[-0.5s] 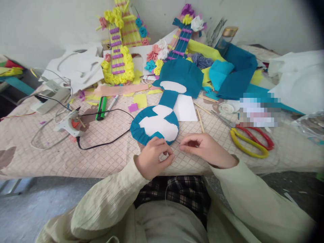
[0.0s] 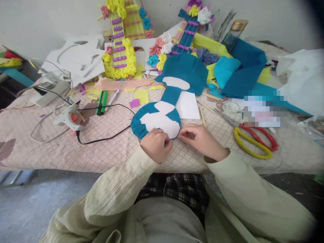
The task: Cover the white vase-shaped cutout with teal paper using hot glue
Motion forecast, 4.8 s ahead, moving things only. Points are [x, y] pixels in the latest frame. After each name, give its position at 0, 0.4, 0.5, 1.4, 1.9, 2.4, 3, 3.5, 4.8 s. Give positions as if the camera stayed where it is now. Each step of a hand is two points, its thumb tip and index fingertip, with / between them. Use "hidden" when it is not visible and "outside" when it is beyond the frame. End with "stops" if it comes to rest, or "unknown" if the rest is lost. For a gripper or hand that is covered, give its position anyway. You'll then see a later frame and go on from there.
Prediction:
left hand: [171, 141]/[167, 147] [169, 140]/[166, 146] [169, 140]/[166, 146] [169, 139]/[164, 143] [168, 140]/[162, 143] [165, 142]/[160, 143] [166, 141]/[162, 144] [166, 141]/[160, 143] [156, 131]/[159, 127]
right hand: [178, 137]/[179, 139] [176, 136]/[178, 138] [175, 136]/[178, 138] [174, 135]/[177, 138] [175, 135]/[180, 133] [171, 138]/[179, 133] [172, 137]/[178, 132] [171, 141]/[178, 133] [161, 138]/[160, 139]

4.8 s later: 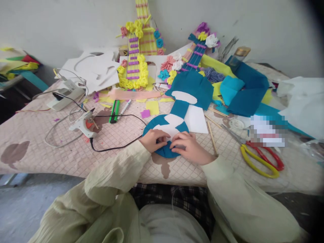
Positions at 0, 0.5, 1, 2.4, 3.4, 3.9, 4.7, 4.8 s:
white hot glue gun: [84, 124] [84, 124] [84, 124] [82, 126] [117, 135] [147, 150] [149, 153] [150, 153]
left hand: [167, 143]/[170, 139] [164, 140]/[167, 139] [161, 166]/[168, 153] [96, 134]/[84, 134] [115, 158]/[121, 160] [148, 161]/[150, 155] [153, 161]/[154, 155] [153, 160]/[155, 154]
right hand: [172, 150]/[171, 150] [172, 148]/[174, 146] [172, 148]/[176, 145] [185, 147]/[181, 142] [183, 157]/[185, 156] [177, 155]/[181, 158] stops

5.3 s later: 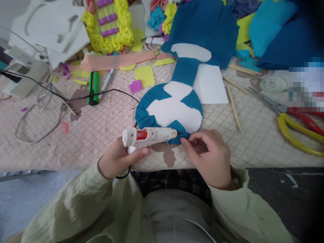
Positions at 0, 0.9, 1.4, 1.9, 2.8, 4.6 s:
white hot glue gun: [148, 137] [151, 136] [151, 136] [152, 136] [156, 136] hidden
left hand: [149, 150]/[152, 140] [151, 151]/[157, 140] [151, 150]/[155, 140] [152, 150]/[155, 139] [157, 150]/[157, 137] unknown
right hand: [185, 140]/[191, 145] [185, 140]/[192, 145] [184, 140]/[191, 145] [185, 140]/[191, 146] [185, 140]/[190, 145] [193, 139]/[194, 137]

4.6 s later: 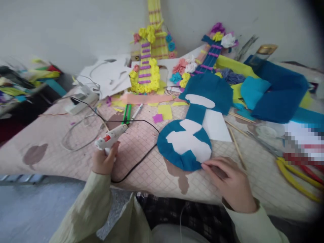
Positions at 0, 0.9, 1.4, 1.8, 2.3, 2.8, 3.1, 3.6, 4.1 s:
white hot glue gun: hidden [112, 141] [106, 144] stops
long wooden stick: [237, 148] [237, 148] [237, 148] [237, 148] [237, 148] [237, 148] [237, 148] [237, 147] [214, 163]
right hand: [203, 166]/[204, 165] [206, 167]/[207, 165] [215, 163]/[213, 161] [197, 156]/[194, 158] [195, 157]/[194, 158] [195, 155]/[196, 158] [194, 157]/[197, 155] [235, 145]/[239, 147] [228, 164]/[215, 162]

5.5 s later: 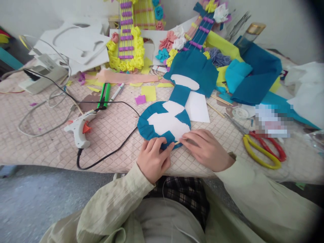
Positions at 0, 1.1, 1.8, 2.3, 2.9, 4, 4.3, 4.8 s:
long wooden stick: [187, 139] [183, 136] [181, 133] [177, 131] [176, 130] [171, 118] [212, 102] [233, 130]
left hand: [169, 155]/[175, 144] [173, 154]/[171, 141] [175, 154]/[165, 135] [175, 162]/[175, 147] [175, 161]/[176, 147] [176, 162]/[176, 147] [175, 162]/[175, 144] [164, 151]/[169, 141]
right hand: [188, 146]/[179, 142] [178, 146]/[171, 134] [178, 140]/[169, 128] [175, 131]/[168, 124] [174, 127]/[176, 129] [173, 114]/[171, 118] [213, 107]/[211, 105] [195, 134]/[185, 130]

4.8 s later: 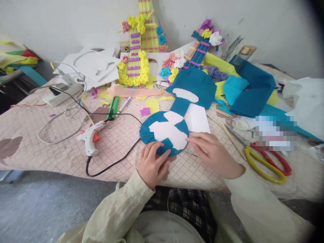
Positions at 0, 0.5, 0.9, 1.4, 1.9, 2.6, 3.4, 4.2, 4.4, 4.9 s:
white hot glue gun: [90, 136] [90, 136] [90, 136] [90, 136] [91, 136] [100, 136] [126, 140] [131, 148] [134, 148] [141, 149]
left hand: [166, 161]/[171, 152] [161, 159]/[166, 149] [156, 159]/[162, 147] [119, 160]/[122, 153] [97, 143]/[90, 147] [106, 155]/[110, 146] [133, 153]/[136, 155] [136, 159]/[137, 160] [137, 160]/[137, 159] [143, 160]/[144, 159]
right hand: [195, 145]/[186, 141] [179, 147]/[168, 143] [183, 159]/[175, 148] [165, 142]/[156, 144] [166, 142]/[163, 146] [167, 142]/[167, 147] [168, 140]/[170, 142] [166, 151]/[173, 161] [168, 151]/[174, 161] [169, 151]/[174, 162]

